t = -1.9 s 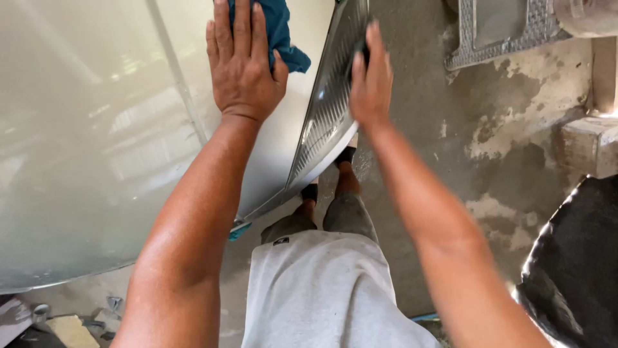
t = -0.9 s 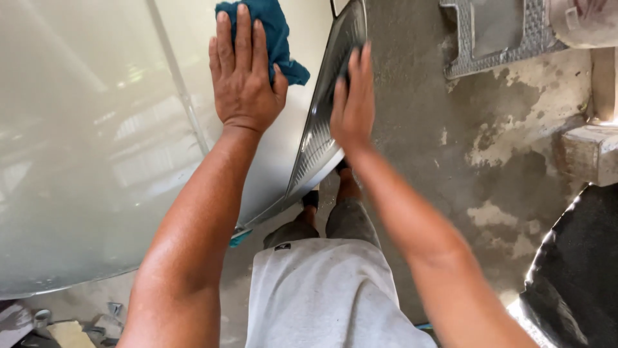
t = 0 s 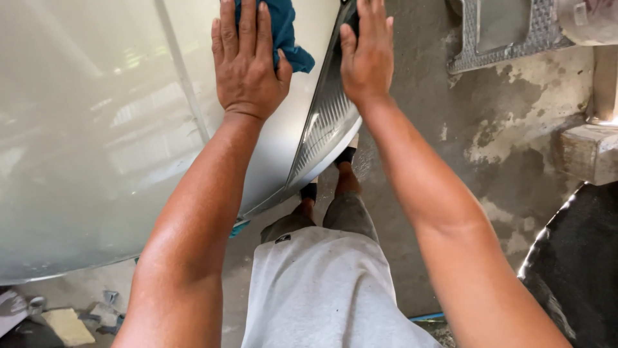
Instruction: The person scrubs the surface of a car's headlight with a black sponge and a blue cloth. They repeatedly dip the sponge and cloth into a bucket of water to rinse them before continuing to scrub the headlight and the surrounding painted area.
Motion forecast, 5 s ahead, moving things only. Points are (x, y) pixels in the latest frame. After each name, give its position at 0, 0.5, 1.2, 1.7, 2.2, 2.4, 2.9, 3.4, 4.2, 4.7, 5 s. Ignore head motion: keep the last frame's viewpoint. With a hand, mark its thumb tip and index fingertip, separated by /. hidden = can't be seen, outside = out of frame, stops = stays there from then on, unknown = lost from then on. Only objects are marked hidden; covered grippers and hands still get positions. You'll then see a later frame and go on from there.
blue cloth: (280, 27) (281, 30) (279, 27) (281, 26) (336, 97) (366, 31) (363, 91) (272, 79) (266, 114) stops
black sponge: (351, 21) (340, 34) (319, 111) (330, 109) (373, 89) (398, 121) (436, 136) (405, 111) (337, 109) (326, 111) (303, 149)
left hand: (275, 54)/(261, 5) (276, 54)/(260, 5) (275, 57)/(260, 8) (277, 52)/(262, 3) (330, 132)/(334, 97) (367, 62)/(366, 8) (351, 134)/(356, 113) (269, 104)/(259, 66) (260, 120)/(246, 87) (263, 120)/(246, 84) (260, 122)/(244, 90)
right hand: (344, 41)/(360, 5) (331, 58)/(342, 22) (315, 136)/(320, 109) (321, 128)/(331, 99) (368, 100)/(381, 76) (394, 127)/(399, 107) (435, 133)/(440, 121) (403, 112)/(410, 99) (341, 99)/(351, 96) (322, 112)/(327, 101) (300, 159)/(305, 151)

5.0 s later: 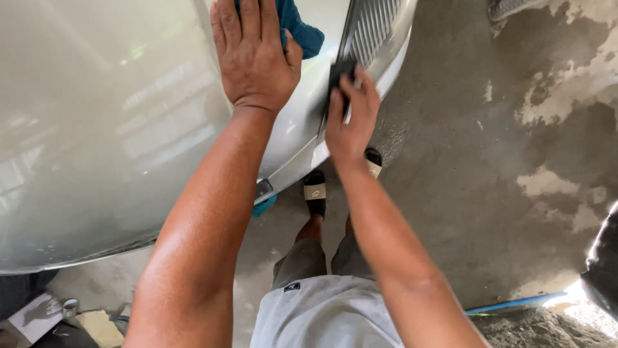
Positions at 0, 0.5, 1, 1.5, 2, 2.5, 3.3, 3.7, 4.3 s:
blue cloth: (294, 23) (315, 47) (314, 47) (314, 50) (314, 47) (313, 46) (310, 37) stops
black sponge: (341, 77) (346, 86) (353, 85) (341, 98) (343, 93) (336, 104) (398, 41) (402, 38) (399, 51)
left hand: (286, 35)/outside (311, 67)/(296, 13) (307, 67)/(296, 12) (310, 66)/(296, 15) (306, 69)/(297, 17) (309, 66)/(294, 14) (303, 66)/(293, 20) stops
right hand: (337, 92)/(344, 79) (342, 100)/(347, 84) (345, 101)/(348, 79) (335, 119)/(338, 99) (337, 118)/(336, 95) (332, 123)/(330, 101) (395, 45)/(409, 18) (394, 53)/(410, 31) (394, 62)/(407, 39)

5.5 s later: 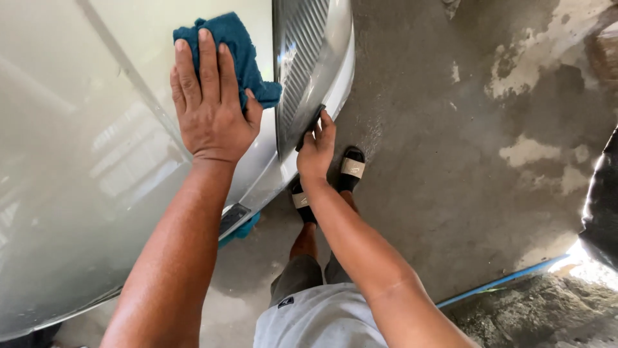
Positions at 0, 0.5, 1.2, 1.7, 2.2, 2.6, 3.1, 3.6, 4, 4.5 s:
black sponge: (310, 127) (308, 128) hidden hidden hidden (323, 87) (331, 56) (306, 65) (302, 68) (316, 49)
right hand: (309, 136)/(322, 112) (306, 129)/(320, 108) (353, 36)/(357, 26) (346, 37)/(362, 28) (328, 61)/(349, 44) (293, 114)/(319, 79) (304, 92)/(328, 54) (292, 87)/(322, 46) (282, 94)/(315, 47) (302, 62)/(332, 18)

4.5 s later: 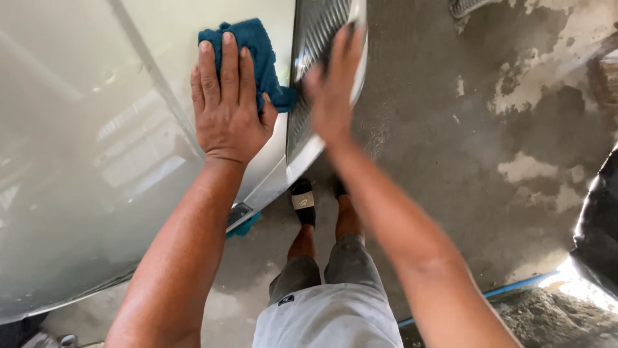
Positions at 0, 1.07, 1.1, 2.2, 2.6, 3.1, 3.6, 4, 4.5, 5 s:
blue cloth: (255, 62) (257, 62) (259, 63) (257, 63) (257, 65) (263, 60) outside outside outside (314, 140)
black sponge: (326, 58) (305, 81) (305, 89) (305, 62) (311, 19) (349, 37) (417, 108) (401, 144) (397, 144) (387, 153)
left hand: (262, 95)/(242, 49) (264, 98)/(244, 52) (264, 98)/(244, 52) (263, 98)/(243, 52) (263, 100)/(244, 54) (273, 97)/(250, 48) (364, 5)/outside (331, 120)/(341, 100) (350, 33)/outside (297, 176)/(300, 153)
right hand: (312, 70)/(344, 30) (288, 107)/(314, 64) (283, 125)/(307, 83) (280, 109)/(296, 63) (284, 65)/(303, 8) (340, 41)/(356, 12) (420, 111)/(429, 83) (407, 145)/(410, 119) (399, 146)/(401, 118) (390, 153)/(392, 124)

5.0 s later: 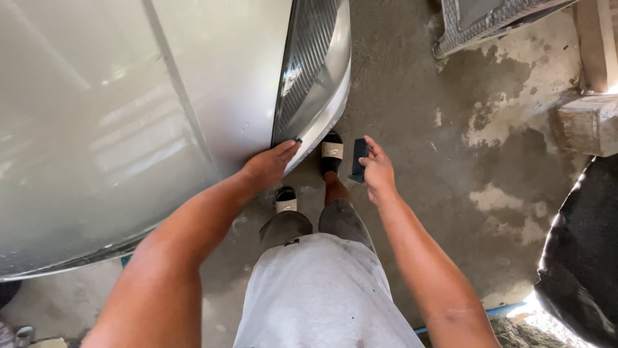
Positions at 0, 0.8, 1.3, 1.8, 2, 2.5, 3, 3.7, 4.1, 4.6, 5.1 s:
blue cloth: (297, 141) (222, 48) (222, 45) (224, 47) (223, 48) (225, 49) (227, 51) (227, 52) (227, 50) (218, 40) (215, 37)
black sponge: (359, 159) (279, 138) (273, 127) (280, 119) (285, 116) (280, 123) (282, 131) (312, 104) (277, 130) (287, 109) (288, 101)
left hand: (279, 170)/(284, 151) (214, 59)/(199, 17) (217, 57)/(199, 17) (215, 57)/(198, 15) (215, 60)/(198, 17) (214, 61)/(200, 16) (216, 59)/(201, 20) (211, 57)/(197, 21) (212, 61)/(198, 24) (213, 56)/(197, 16) (212, 57)/(200, 18)
right hand: (362, 159)/(365, 136) (254, 148)/(287, 130) (247, 143)/(281, 120) (255, 138)/(286, 112) (259, 132)/(293, 107) (256, 140)/(287, 116) (253, 153)/(283, 125) (275, 119)/(312, 100) (251, 150)/(279, 122) (259, 134)/(286, 103) (261, 124)/(291, 94)

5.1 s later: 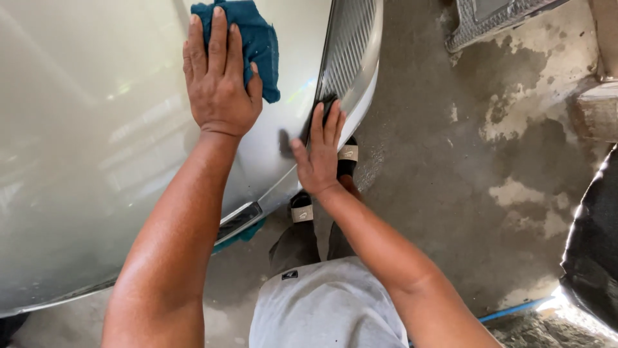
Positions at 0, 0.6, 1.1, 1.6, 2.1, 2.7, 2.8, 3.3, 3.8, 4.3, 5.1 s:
blue cloth: (249, 44) (248, 45) (250, 48) (250, 44) (329, 112) (353, 46) (357, 34) outside (337, 63) (299, 143) (417, 275)
black sponge: (324, 108) (330, 83) (328, 103) (341, 103) (385, 147) (414, 137) (409, 138) (407, 146) (393, 144) (387, 182) (450, 254)
left hand: (247, 67)/(233, 24) (252, 67)/(235, 28) (249, 69)/(233, 29) (252, 64)/(233, 17) (321, 147)/(336, 119) (368, 86)/(379, 56) (342, 131)/(353, 108) (385, 38)/(392, 2) (307, 181)/(312, 163) (287, 174)/(290, 156) (444, 263)/(441, 225)
right hand: (296, 135)/(327, 101) (305, 109)/(332, 74) (300, 133)/(324, 97) (329, 114)/(344, 85) (392, 150)/(395, 118) (419, 143)/(421, 111) (416, 144)/(417, 112) (413, 151)/(412, 120) (399, 151)/(398, 117) (396, 192)/(394, 152) (463, 267)/(466, 222)

